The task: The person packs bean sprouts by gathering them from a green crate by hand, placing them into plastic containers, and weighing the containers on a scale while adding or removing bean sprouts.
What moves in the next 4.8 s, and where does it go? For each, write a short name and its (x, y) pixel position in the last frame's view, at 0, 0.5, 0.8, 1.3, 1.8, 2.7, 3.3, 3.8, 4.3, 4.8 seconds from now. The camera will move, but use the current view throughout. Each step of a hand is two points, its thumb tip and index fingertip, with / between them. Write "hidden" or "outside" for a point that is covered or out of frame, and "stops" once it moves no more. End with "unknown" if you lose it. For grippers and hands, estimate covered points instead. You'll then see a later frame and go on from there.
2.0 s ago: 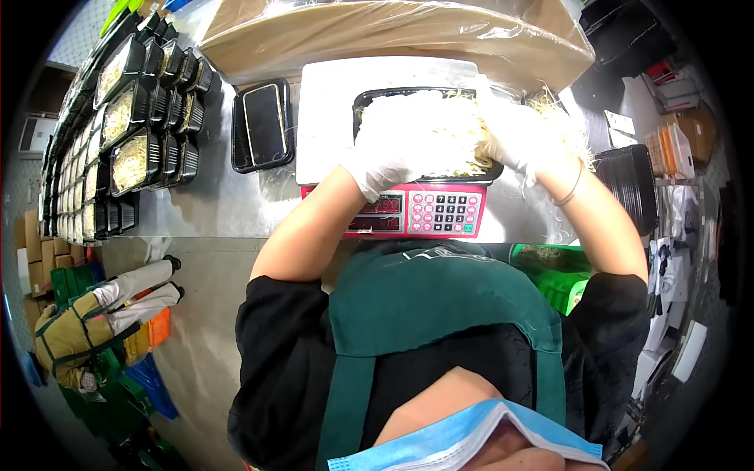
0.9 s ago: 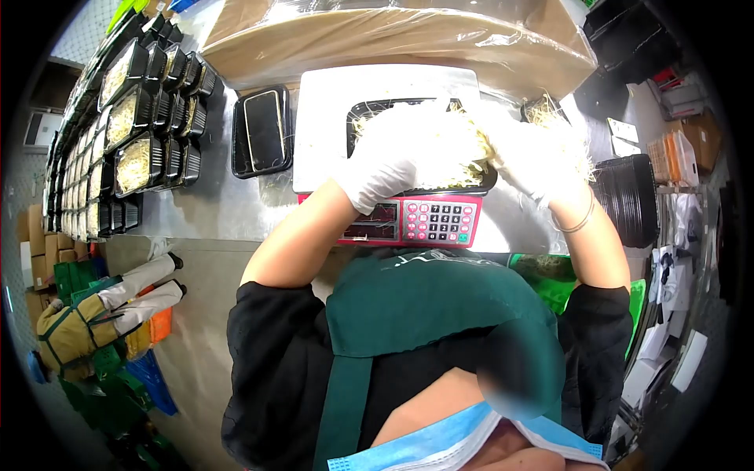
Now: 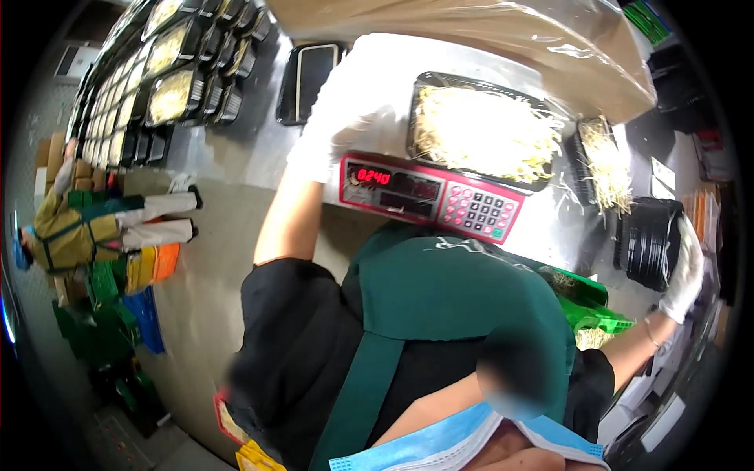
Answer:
black plastic tray: (482, 132) (480, 128) (447, 129) (415, 121) (474, 97) (467, 127) (468, 121) (472, 130) (459, 116) (448, 126)
clear plastic lid: hidden hidden hidden hidden hidden (467, 128) (470, 121) (472, 130) (459, 116) (447, 125)
left hand: (398, 92)/(388, 54) (494, 151)/(498, 125) (466, 162)/(463, 101) (430, 153)/(432, 86) (457, 149)/(425, 38) (422, 68)/(412, 38) (411, 66)/(415, 63) (423, 74)/(426, 58) (420, 67)/(435, 36) (361, 102)/(378, 102)
right hand: (682, 239)/(689, 218) (485, 142)/(481, 118) (546, 57)/(554, 62) (564, 94)/(573, 104) (607, 6)/(603, 5) (525, 104)/(522, 95) (536, 87)/(535, 74) (522, 97)/(514, 101) (493, 95)/(505, 58) (501, 152)/(514, 123)

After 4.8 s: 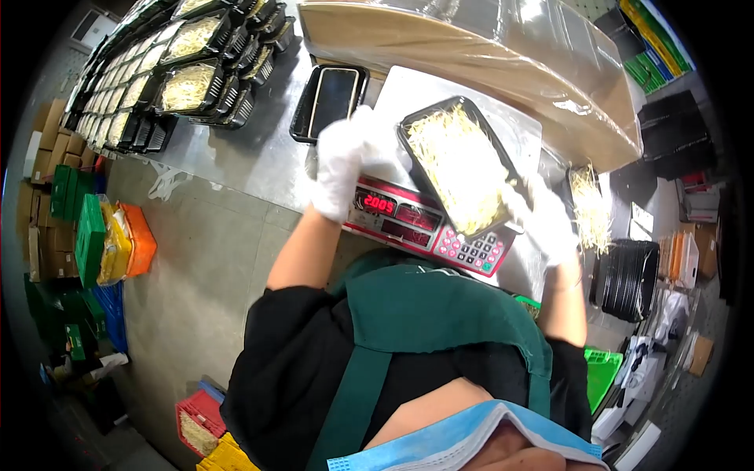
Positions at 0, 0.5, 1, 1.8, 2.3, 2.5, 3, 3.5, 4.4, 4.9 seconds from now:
black plastic tray: (461, 166) (126, 100) (189, 33) hidden hidden hidden hidden hidden hidden hidden
clear plastic lid: (461, 165) (123, 100) (188, 31) hidden hidden hidden hidden hidden hidden hidden
bunch of bean sprouts: hidden hidden hidden hidden (552, 421) (559, 450) (546, 455) (521, 448) (528, 458) (541, 455)
left hand: (395, 133)/(408, 136) (157, 109)/(165, 101) (179, 85)/(173, 77) (563, 381)/(575, 377) (574, 314)/(579, 292) (588, 323)/(593, 310) (558, 433)/(576, 430) (524, 424)/(547, 445) (537, 439)/(553, 442) (540, 432)/(546, 449)
right hand: (506, 195)/(518, 169) (568, 223)/(563, 208) (536, 264)/(545, 247) (544, 428)/(564, 433) (536, 425)/(560, 429) (544, 459)/(561, 457) (540, 463)/(558, 461) (507, 453)/(536, 457) outside (520, 459)/(538, 463)

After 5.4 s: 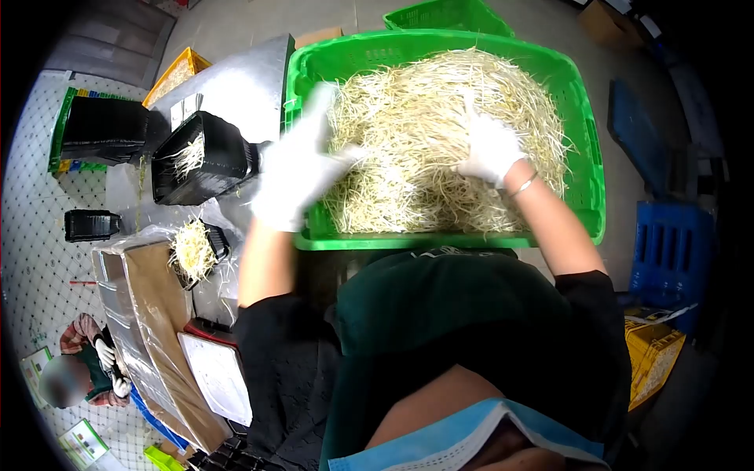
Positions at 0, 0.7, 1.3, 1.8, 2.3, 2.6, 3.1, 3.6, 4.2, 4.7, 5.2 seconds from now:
black plastic tray: (186, 158) (184, 160) (172, 205) (346, 162) (368, 132) (362, 165) (210, 368) (219, 379) (223, 374) (218, 377) (223, 390)
small handful of bean sprouts: (190, 154) (187, 158) (178, 197) (361, 164) (381, 138) hidden hidden hidden hidden hidden hidden
bunch of bean sprouts: (448, 135) (508, 123) (472, 132) (471, 141) (480, 128) (344, 161) (203, 392) (208, 398) (210, 388) (206, 397) (214, 405)
left hand: (358, 153)/(325, 91) (155, 188)/(144, 199) (152, 256)/(149, 234) (288, 195)/(296, 172) (338, 154)/(324, 116) (347, 211)/(299, 175) (221, 407)/(207, 399) (215, 394)/(193, 401) (220, 385)/(203, 385) (219, 408)/(200, 406) (222, 406)/(207, 402)
right hand: (446, 180)/(461, 106) (501, 164)/(515, 96) (480, 150)/(483, 86) (484, 168)/(481, 100) (512, 150)/(481, 72) (330, 160)/(273, 149) (226, 407)/(190, 396) (221, 390)/(200, 394) (208, 350)/(184, 343) (150, 160)/(140, 156) (207, 381)/(166, 374)

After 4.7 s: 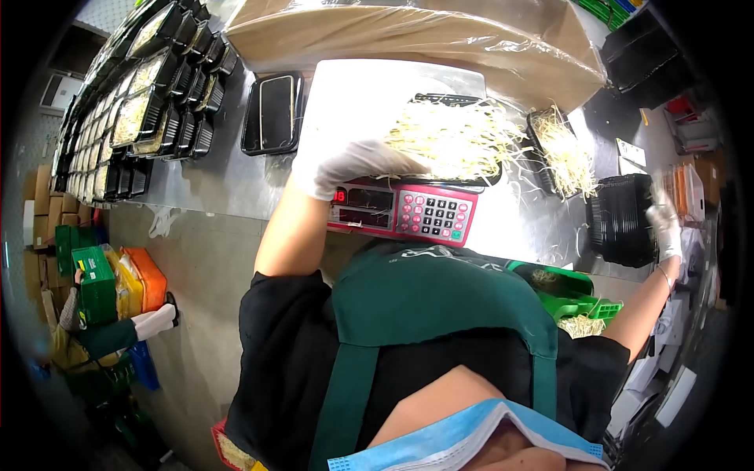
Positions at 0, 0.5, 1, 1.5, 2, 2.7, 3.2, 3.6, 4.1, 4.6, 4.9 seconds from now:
black plastic tray: (437, 140) (409, 150) (405, 144) (383, 146) (436, 135) (469, 141) (456, 142) (450, 140) (452, 136) (426, 140) (426, 136)
bunch of bean sprouts: (448, 138) (427, 145) (417, 144) (400, 142) (450, 138) (478, 141) (458, 141) (452, 140) (452, 136) (428, 139) (434, 138)
small handful of bean sprouts: hidden hidden hidden hidden (500, 140) (642, 222) stops
left hand: (412, 145)/(407, 95) (436, 172)/(435, 132) (422, 165)/(420, 125) (400, 182)/(396, 125) (450, 161)/(453, 121) (449, 164)/(451, 105) (400, 131)/(382, 90) (391, 130)/(388, 75) (379, 143)/(409, 120) (341, 94)/(365, 77) (447, 162)/(455, 114)
right hand: (660, 200)/(664, 183) (469, 148)/(530, 104) (468, 128)/(471, 79) (494, 124)/(486, 109) (490, 158)/(474, 108) (656, 242)/(664, 233) (511, 237)/(524, 204) (476, 159)/(501, 134) (650, 162)/(655, 156) (603, 189)/(598, 160) (442, 143)/(443, 105)

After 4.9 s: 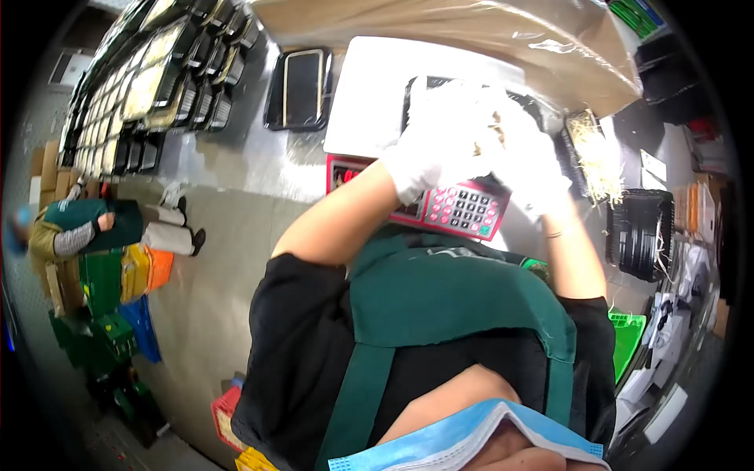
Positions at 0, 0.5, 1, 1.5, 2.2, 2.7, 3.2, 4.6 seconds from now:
black plastic tray: (474, 130) (472, 120) (476, 121) (475, 127) (471, 129) (457, 115) (450, 124) hidden
clear plastic lid: hidden hidden hidden (662, 104) (471, 131) (457, 114) (451, 123) hidden
bunch of bean sprouts: (481, 132) (473, 120) (479, 120) (474, 127) (471, 129) (457, 115) (450, 124) hidden
left hand: (493, 159)/(505, 110) (450, 143)/(419, 65) (470, 121)/(456, 56) (456, 68)/(456, 57) (423, 74)/(419, 48) (419, 70)/(421, 49) (359, 72)/(374, 68) (370, 84)/(367, 67)
right hand: (486, 137)/(490, 98) outside outside (675, 136)/(687, 115) (525, 102)/(522, 99) (486, 100)/(489, 69) (502, 134)/(509, 105) (586, 272)/(591, 268)

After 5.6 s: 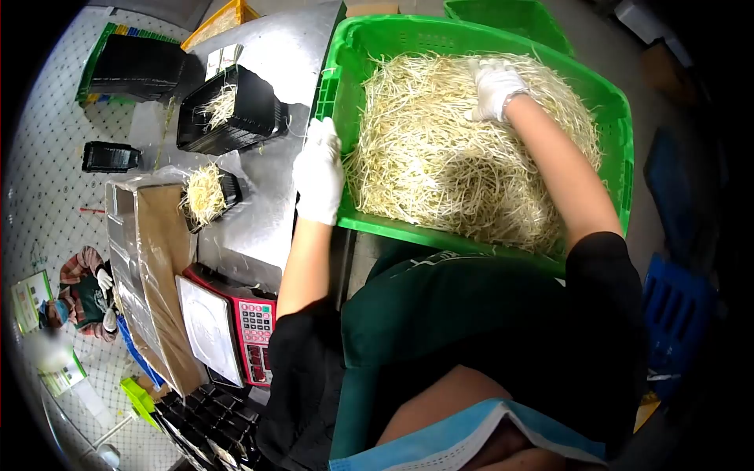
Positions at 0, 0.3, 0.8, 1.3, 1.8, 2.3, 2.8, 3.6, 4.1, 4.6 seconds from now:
black plastic tray: (216, 110) (216, 110) (216, 110) (216, 110) (216, 110) (216, 110) (216, 110) (216, 110) (219, 109) (189, 110)
small handful of bean sprouts: (219, 107) (219, 107) (219, 107) (219, 107) (219, 107) (219, 107) (219, 107) (219, 107) (223, 105) (199, 108)
bunch of bean sprouts: (471, 80) (488, 68) (515, 120) (499, 120) (510, 172) (517, 139) (508, 138) (483, 159) (493, 144) (513, 136)
left hand: (347, 145)/(342, 122) (433, 209)/(445, 173) (486, 172)/(498, 95) (464, 186)/(491, 143) (497, 187)/(482, 120) (473, 160)/(481, 94) (460, 159)/(460, 115) (466, 172)/(475, 105) (192, 114)/(180, 115) (145, 130)/(145, 131)
right hand: (470, 100)/(470, 51) (505, 83)/(501, 63) (500, 147)/(505, 82) (490, 146)/(506, 127) (507, 208)/(528, 148) (547, 176)/(545, 113) (541, 176)/(560, 127) (468, 187)/(499, 130) (487, 178)/(527, 124) (509, 171)/(548, 112)

